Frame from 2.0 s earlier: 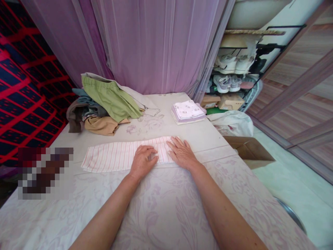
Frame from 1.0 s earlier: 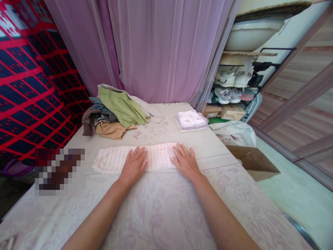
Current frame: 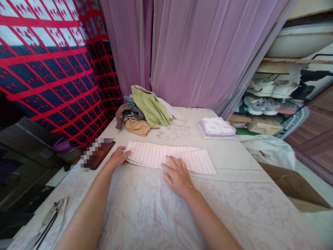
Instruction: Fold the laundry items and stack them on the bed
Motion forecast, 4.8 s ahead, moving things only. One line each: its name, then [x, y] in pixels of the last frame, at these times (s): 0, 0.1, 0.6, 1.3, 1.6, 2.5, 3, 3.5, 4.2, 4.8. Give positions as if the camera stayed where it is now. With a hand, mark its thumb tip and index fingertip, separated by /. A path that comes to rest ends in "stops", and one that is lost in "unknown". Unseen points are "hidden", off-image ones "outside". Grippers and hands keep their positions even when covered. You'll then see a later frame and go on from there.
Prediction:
left hand: [131, 151]/[128, 150] [130, 151]/[128, 150] [130, 150]/[126, 153] [130, 154]/[131, 152] [130, 153]/[130, 152] [130, 154]/[130, 153] [130, 153]/[130, 153] [130, 153]/[130, 152] [131, 154]/[131, 152] [161, 152]/[158, 144]
right hand: [165, 172]/[162, 165] [157, 169]/[155, 167] [153, 165]/[152, 167] [141, 177]/[144, 162] [160, 169]/[158, 164] [168, 172]/[164, 166] [169, 153]/[166, 149] [168, 147]/[167, 147] [150, 171]/[150, 158] [175, 155]/[171, 150]

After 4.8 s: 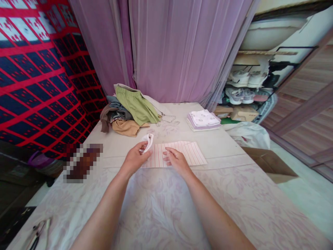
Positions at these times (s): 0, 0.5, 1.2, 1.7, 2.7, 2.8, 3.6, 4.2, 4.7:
pink striped garment: [162, 153] [175, 150] [171, 151] [174, 154] [176, 152] [176, 152] [174, 154] [175, 151] [179, 152]
left hand: [152, 152]/[149, 144] [165, 157]/[166, 151] [163, 155]/[159, 143] [164, 159]/[164, 148] [178, 165]/[180, 158] [178, 165]/[180, 159] [168, 157]/[171, 153] [152, 154]/[149, 158] [176, 141]/[170, 144]
right hand: [167, 152]/[162, 148] [169, 152]/[169, 142] [171, 157]/[172, 149] [192, 149]/[189, 146] [194, 144]/[193, 144] [194, 144]/[192, 143] [179, 158]/[177, 148] [161, 161]/[160, 150] [188, 139]/[181, 140]

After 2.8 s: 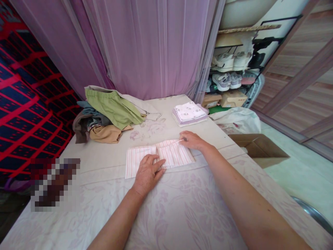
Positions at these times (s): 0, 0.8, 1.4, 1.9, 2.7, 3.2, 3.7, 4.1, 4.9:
pink striped garment: [161, 153] [159, 157] [159, 153] [160, 157] [176, 152] [176, 155] [173, 154] [176, 156] [179, 151]
left hand: [164, 169]/[166, 161] [150, 162]/[154, 157] [134, 161]/[132, 165] [154, 146]/[149, 149] [172, 143]/[171, 136] [169, 153]/[171, 148] [169, 142]/[165, 145] [173, 148]/[179, 141] [179, 154]/[178, 140]
right hand: [181, 142]/[179, 141] [165, 160]/[163, 149] [145, 167]/[144, 154] [169, 140]/[163, 141] [185, 147]/[182, 142] [186, 149]/[182, 144] [186, 145]/[188, 137] [185, 145]/[186, 142] [186, 148]/[185, 144]

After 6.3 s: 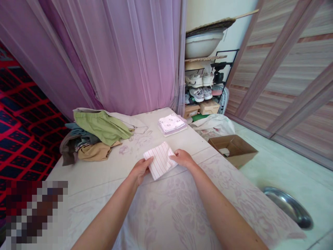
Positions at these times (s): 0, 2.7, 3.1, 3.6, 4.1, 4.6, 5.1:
pink striped garment: [160, 160] [170, 118] stops
left hand: [155, 156]/[155, 158] [168, 118]/[159, 112] [177, 124]/[176, 122] [177, 124]/[177, 122] [178, 122]/[177, 121] [178, 124]/[177, 123] [178, 121]/[177, 117]
right hand: [171, 157]/[173, 158] [184, 144]/[181, 146] stops

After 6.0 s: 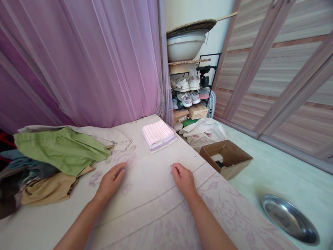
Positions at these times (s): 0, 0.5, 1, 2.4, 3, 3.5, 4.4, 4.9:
green shorts: [65, 149] [65, 149] [65, 149] [65, 149] [66, 153] [74, 159] [83, 162] [83, 162]
light gray ribbed garment: [103, 135] [103, 135] [103, 135] [103, 135] [103, 135] [103, 135] [74, 132] [112, 176]
left hand: [123, 171]/[126, 166] [90, 217]/[96, 204] [88, 223]/[96, 207] [45, 212]/[59, 206] [32, 216]/[47, 209] [31, 216]/[47, 210] [31, 216]/[48, 209] [30, 214]/[48, 204]
right hand: [173, 167]/[170, 170] [172, 170]/[170, 170] [160, 195]/[160, 183] [146, 136]/[148, 132] [92, 158]/[91, 151] [96, 165]/[100, 164] [81, 109]/[82, 105] [125, 159]/[126, 159]

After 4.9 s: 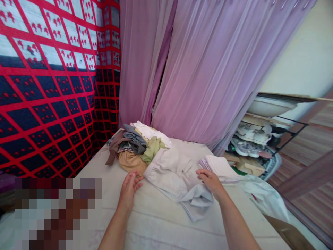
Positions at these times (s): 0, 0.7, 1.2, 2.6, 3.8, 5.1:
light gray ribbed garment: [178, 180] [173, 183] [177, 193] [176, 212] [175, 213] [171, 199]
left hand: [136, 173]/[137, 171] [145, 178]/[141, 169] [152, 190]/[152, 188] [135, 196]/[130, 186] [140, 198]/[137, 192] [125, 200]/[119, 178]
right hand: [198, 173]/[194, 173] [174, 171]/[170, 171] [180, 222]/[173, 206] [215, 175]/[208, 171] [209, 189]/[196, 177] [229, 203]/[226, 196]

